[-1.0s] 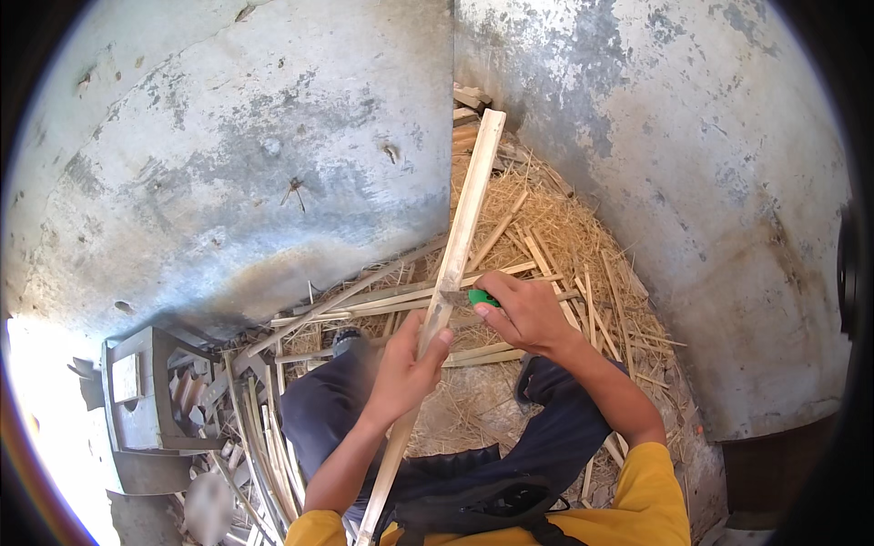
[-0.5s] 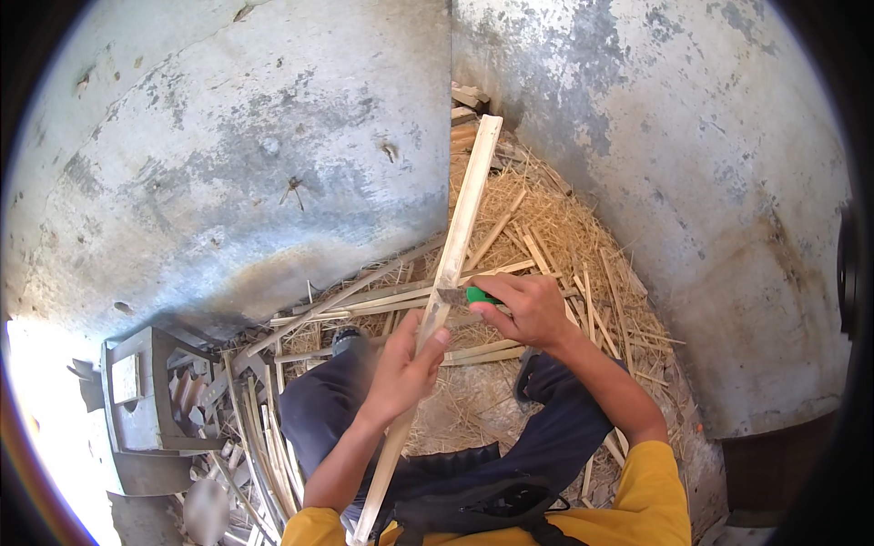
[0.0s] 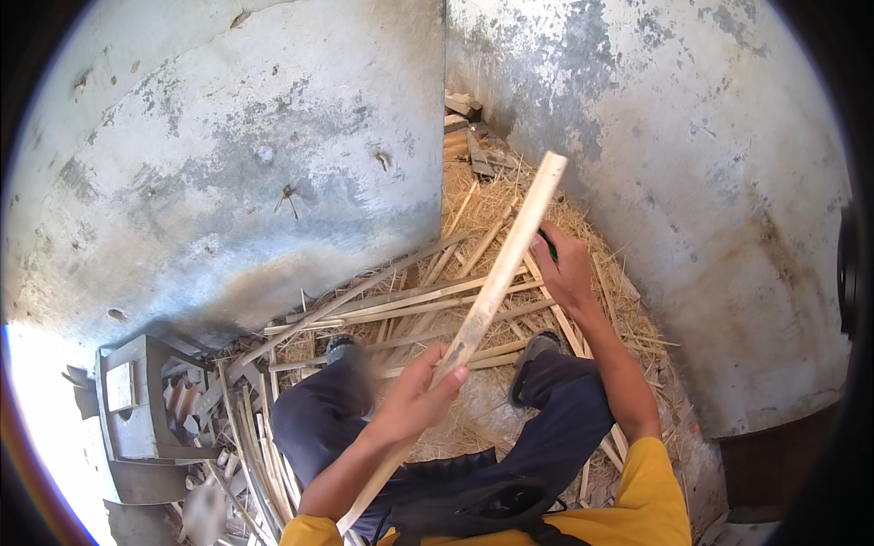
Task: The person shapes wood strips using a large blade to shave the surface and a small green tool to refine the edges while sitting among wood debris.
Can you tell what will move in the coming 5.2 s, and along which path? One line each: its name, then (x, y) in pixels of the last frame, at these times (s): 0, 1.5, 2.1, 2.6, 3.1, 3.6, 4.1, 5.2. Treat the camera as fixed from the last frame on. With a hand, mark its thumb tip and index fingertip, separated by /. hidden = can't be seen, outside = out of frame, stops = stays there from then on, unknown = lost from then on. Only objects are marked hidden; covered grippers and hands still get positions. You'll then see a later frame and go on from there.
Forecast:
long pale wood strip: (475, 325) (435, 312) (439, 313) (435, 314) (429, 310) (430, 315) (431, 321) (438, 317)
small green-handled knife: (544, 238) (466, 297) (489, 285) (470, 304) (466, 298) (463, 303) (534, 232) (465, 309)
left hand: (460, 364)/(458, 356) (441, 343)/(431, 334) (444, 343)/(439, 343) (442, 342)/(438, 343) (436, 338)/(437, 328) (435, 344)/(428, 346) (436, 350)/(437, 344) (438, 341)/(434, 317)
right hand: (528, 236)/(528, 231) (466, 311)/(473, 292) (491, 292)/(496, 279) (469, 317)/(477, 300) (463, 311)/(473, 294) (460, 317)/(468, 298) (534, 241)/(532, 242) (464, 322)/(471, 306)

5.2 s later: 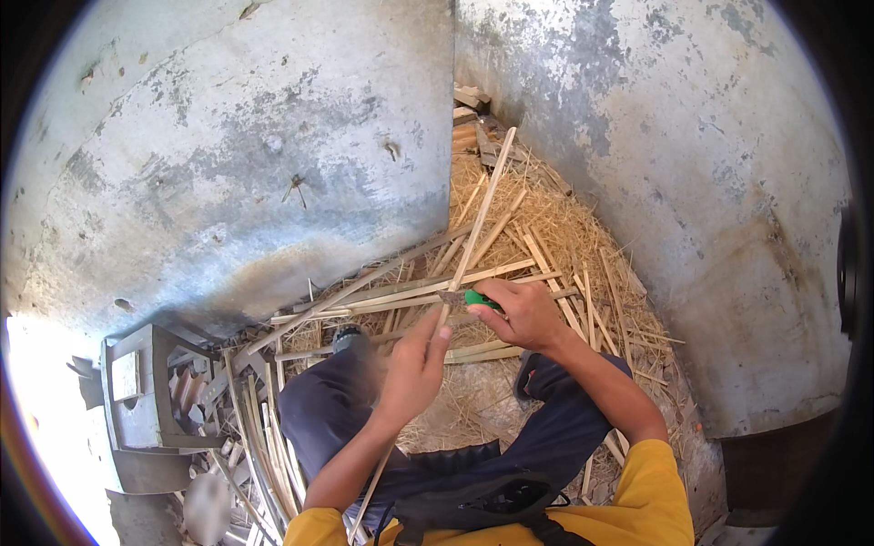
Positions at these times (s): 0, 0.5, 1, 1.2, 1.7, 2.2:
small green-handled knife: (474, 298) (469, 295) (552, 221) (501, 280) (510, 250) (523, 217)
right hand: (472, 311)/(479, 295) (468, 306)/(475, 288) (550, 230)/(548, 233) (499, 287)/(505, 272) (505, 262)/(511, 250) (524, 223)/(531, 218)

